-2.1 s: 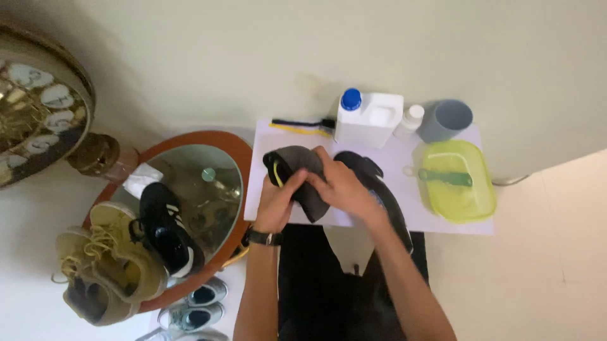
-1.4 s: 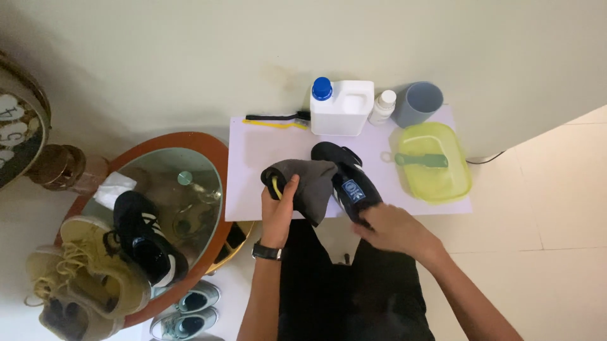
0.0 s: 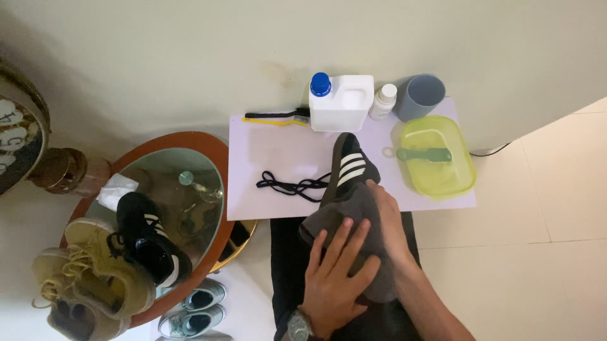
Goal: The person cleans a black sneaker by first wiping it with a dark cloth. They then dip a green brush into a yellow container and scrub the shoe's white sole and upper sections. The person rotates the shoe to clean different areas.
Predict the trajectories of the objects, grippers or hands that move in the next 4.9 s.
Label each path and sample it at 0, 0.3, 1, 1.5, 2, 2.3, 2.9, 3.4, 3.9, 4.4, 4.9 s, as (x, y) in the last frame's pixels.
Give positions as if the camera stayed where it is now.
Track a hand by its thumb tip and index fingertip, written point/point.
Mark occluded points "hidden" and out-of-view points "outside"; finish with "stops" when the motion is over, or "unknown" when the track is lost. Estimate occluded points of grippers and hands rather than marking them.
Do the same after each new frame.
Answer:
dark gray cloth: (349, 232) (346, 238) (332, 227) (344, 204) (354, 213) (296, 233) (301, 239) (281, 170) (280, 166) (275, 170) (275, 170)
black sneaker with white stripes: (348, 180) (346, 189) (362, 190) (370, 189) (357, 175) (359, 191) (357, 184) (349, 181) (341, 179) (317, 186) (317, 186)
green brush: (422, 153) (422, 153) (422, 153) (422, 153) (422, 153) (422, 153) (422, 153) (422, 153) (422, 153) (422, 153) (455, 141)
left hand: (381, 287)/(377, 263) (360, 270)/(358, 274) (333, 262)/(334, 238) (349, 231)/(348, 209) (350, 254)/(355, 249) (307, 274)/(301, 259) (291, 248)/(290, 237) (269, 160)/(244, 146) (273, 152)/(275, 140) (404, 151)/(405, 138) (413, 134)/(412, 135)
right hand: (376, 190)/(367, 180) (366, 185)/(348, 189) (383, 184)/(381, 171) (363, 204)/(360, 187) (382, 194)/(376, 183) (387, 187)/(376, 169) (387, 173)/(372, 154) (357, 168)/(342, 164) (288, 195)/(307, 185) (352, 214)/(337, 219) (481, 178)/(483, 161)

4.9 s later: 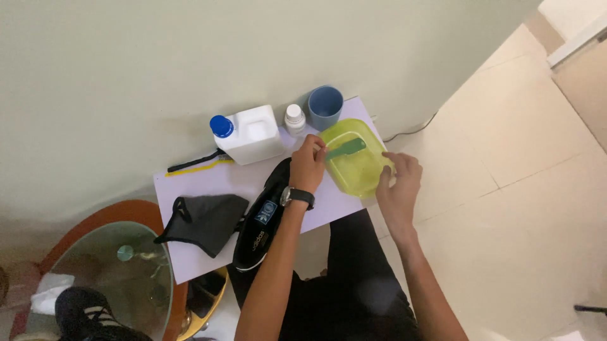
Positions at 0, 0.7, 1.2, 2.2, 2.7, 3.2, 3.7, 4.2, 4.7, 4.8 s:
green brush: (343, 150) (356, 161) (353, 151) (348, 153) (341, 158) (341, 156) (342, 155) (342, 159) (343, 148) (345, 159)
left hand: (322, 145)/(321, 147) (344, 171)/(341, 163) (350, 170)/(345, 164) (329, 162)/(332, 163) (318, 169)/(323, 170) (319, 168)/(324, 169) (320, 168)/(325, 169) (319, 172)/(325, 174) (318, 166)/(326, 173) (319, 173)/(326, 181)
right hand: (387, 169)/(383, 153) (387, 171)/(387, 145) (376, 170)/(373, 145) (380, 175)/(381, 148) (379, 184)/(383, 148) (377, 182)/(378, 149) (377, 182)/(381, 148) (378, 179)/(381, 146) (373, 164)/(386, 144) (372, 169)/(385, 146)

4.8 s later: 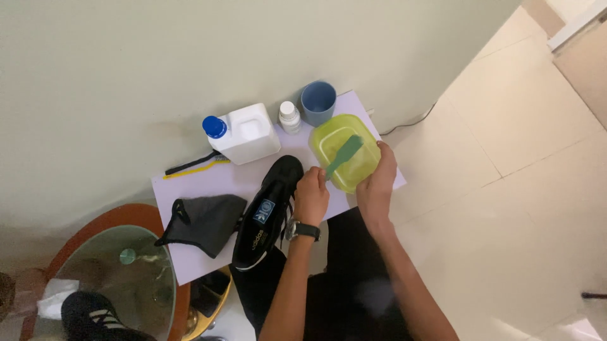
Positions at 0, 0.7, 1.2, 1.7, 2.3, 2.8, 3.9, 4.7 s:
dark gray cloth: (205, 223) (205, 223) (205, 223) (205, 223) (184, 227) (161, 231) (156, 205) (156, 205)
black sneaker with white stripes: (266, 212) (266, 212) (271, 211) (252, 215) (252, 215) (252, 215) (280, 205) (274, 208)
green brush: (343, 156) (338, 152) (223, 202) (185, 239) (184, 223) (181, 229) (235, 206) (240, 204)
left hand: (317, 172)/(325, 179) (318, 174)/(328, 177) (196, 224)/(216, 240) (160, 261)/(179, 280) (165, 248)/(181, 267) (163, 254)/(180, 272) (196, 196)/(212, 225) (207, 196)/(222, 218)
right hand: (370, 166)/(382, 142) (374, 164)/(374, 152) (249, 259)/(241, 253) (227, 247)/(217, 244) (218, 210)/(227, 217) (199, 219)/(202, 200) (277, 180)/(263, 184) (282, 184)/(267, 190)

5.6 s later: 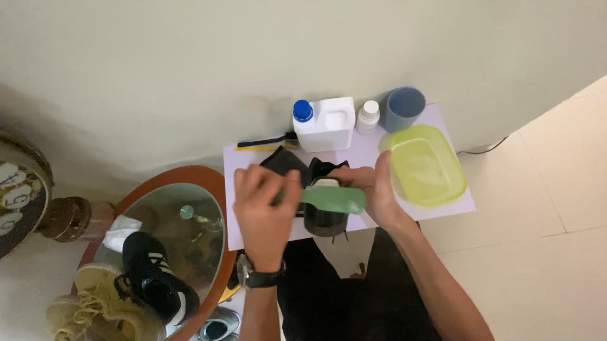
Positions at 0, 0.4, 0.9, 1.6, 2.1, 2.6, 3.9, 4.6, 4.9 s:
black sneaker with white stripes: (326, 201) (309, 195) (313, 191) (308, 191) (303, 195) (305, 195) (313, 197) (312, 202) (313, 202)
green brush: (329, 199) (302, 201) (308, 211) (300, 199) (281, 187) (287, 169) (309, 174) (295, 175) (291, 172)
left hand: (292, 171)/(291, 190) (282, 163)/(277, 174) (298, 186)/(299, 200) (306, 187)/(309, 198) (248, 155)/(244, 169) (253, 135)/(245, 157) (285, 145)/(280, 165) (271, 153)/(277, 177) (270, 151)/(275, 174)
right hand: (390, 153)/(321, 183) (369, 149)/(298, 182) (361, 152)/(288, 189) (374, 147)/(297, 172) (374, 151)/(298, 180) (386, 155)/(315, 181) (352, 158)/(309, 172) (335, 190)/(316, 193) (338, 200)/(325, 195)

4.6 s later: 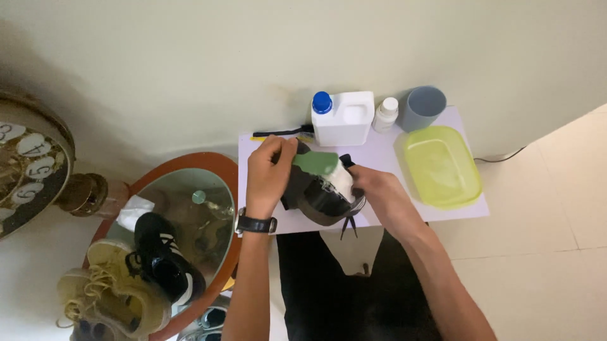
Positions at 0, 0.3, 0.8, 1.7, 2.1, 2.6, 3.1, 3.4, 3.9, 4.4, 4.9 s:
black sneaker with white stripes: (328, 191) (328, 192) (331, 197) (340, 199) (344, 198) (349, 201) (358, 200) (359, 200) (347, 200) (352, 174) (335, 173)
green brush: (314, 163) (310, 160) (321, 173) (332, 183) (341, 167) (349, 185) (341, 173) (338, 175) (357, 196) (349, 192) (339, 189)
left hand: (292, 139)/(295, 164) (291, 138)/(293, 160) (314, 141)/(314, 163) (324, 148)/(328, 165) (333, 144)/(331, 165) (340, 146)/(333, 172) (317, 153)/(317, 175) (316, 160)/(316, 179) (338, 149)/(319, 167) (364, 194)/(351, 197) (339, 191)/(358, 194)
right hand: (355, 179)/(334, 181) (355, 190)/(342, 184) (356, 194)/(342, 183) (398, 185)/(357, 183) (421, 174)/(363, 185) (424, 183)/(358, 178) (434, 188)/(369, 188) (433, 191)/(368, 193) (426, 177)/(355, 193) (403, 157)/(335, 180) (398, 153)/(329, 168)

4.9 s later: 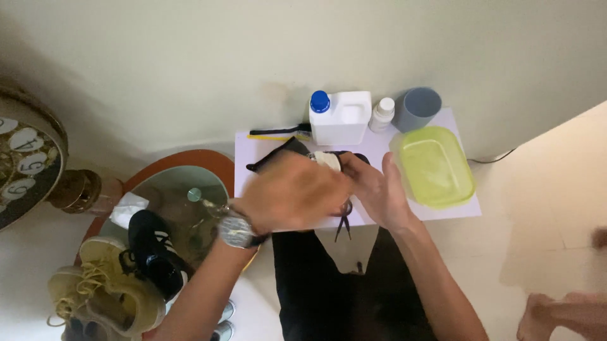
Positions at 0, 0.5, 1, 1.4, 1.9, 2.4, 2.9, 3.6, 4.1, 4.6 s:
black sneaker with white stripes: (334, 172) (332, 181) (337, 176) (335, 175) (325, 190) (327, 191) (325, 194) (326, 206) (338, 201) (344, 187)
green brush: (339, 188) (329, 184) (343, 193) (337, 184) (331, 173) (323, 154) (327, 166) (346, 202) (342, 180) (335, 158)
left hand: (339, 190)/(358, 194) (319, 162)/(323, 166) (330, 191)/(336, 187) (341, 189)/(334, 191) (317, 142)/(313, 144) (306, 108)/(301, 106) (318, 131)/(303, 118) (345, 161)/(334, 144) (326, 139)/(315, 126) (308, 127)/(300, 120)
right hand: (396, 154)/(328, 168) (404, 153)/(332, 166) (406, 152)/(334, 166) (401, 155)/(330, 169) (407, 160)/(335, 172) (411, 162)/(333, 171) (403, 166)/(334, 168) (412, 174)/(344, 192) (373, 187)/(352, 189) (330, 228)/(354, 170)

